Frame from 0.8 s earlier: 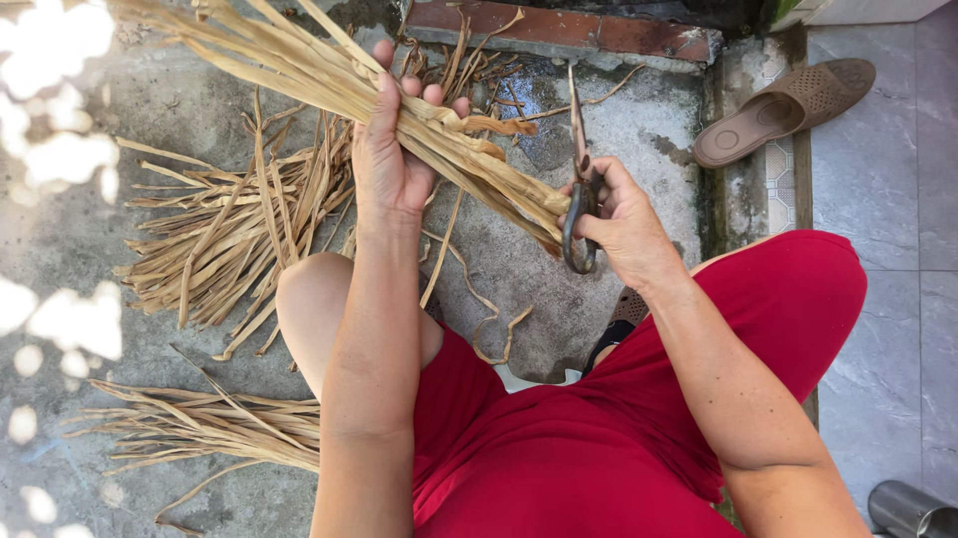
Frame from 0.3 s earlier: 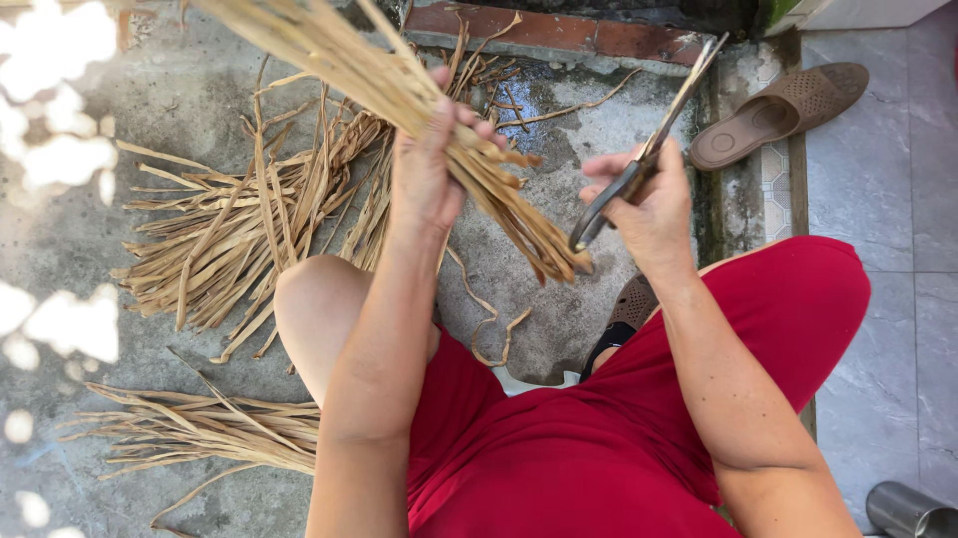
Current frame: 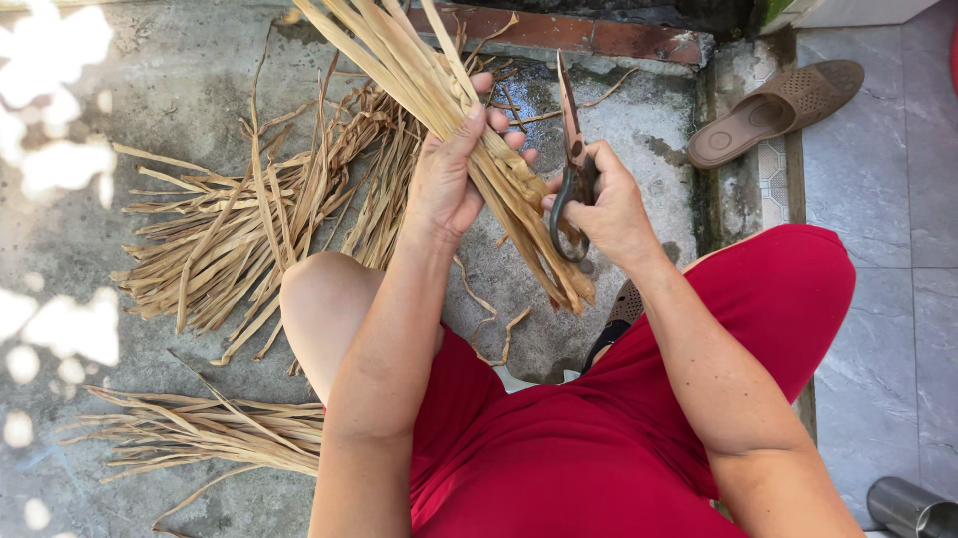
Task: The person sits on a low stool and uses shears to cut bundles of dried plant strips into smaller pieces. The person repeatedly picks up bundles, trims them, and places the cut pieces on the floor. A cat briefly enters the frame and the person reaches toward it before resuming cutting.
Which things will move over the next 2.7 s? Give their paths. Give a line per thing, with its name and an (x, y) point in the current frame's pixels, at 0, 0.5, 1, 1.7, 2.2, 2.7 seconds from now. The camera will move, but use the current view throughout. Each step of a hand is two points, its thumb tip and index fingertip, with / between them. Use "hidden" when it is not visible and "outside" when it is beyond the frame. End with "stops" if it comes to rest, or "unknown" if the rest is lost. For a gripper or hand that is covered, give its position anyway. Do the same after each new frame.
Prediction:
bundle of dried plant strips: (457, 127) (460, 140) (447, 137) (459, 149) (443, 142) (446, 139)
black-handled metal shears: (573, 164) (578, 172) (570, 176) (558, 157) (563, 179) (527, 168)
left hand: (475, 110)/(485, 80) (456, 93)/(472, 71) (421, 83)/(435, 56) (464, 106)/(454, 63) (421, 84)/(431, 58) (418, 80)/(423, 57)
right hand: (548, 200)/(570, 171) (555, 206)/(568, 184) (552, 209)/(557, 189) (537, 189)/(548, 164) (546, 213)/(547, 175) (528, 209)/(525, 198)

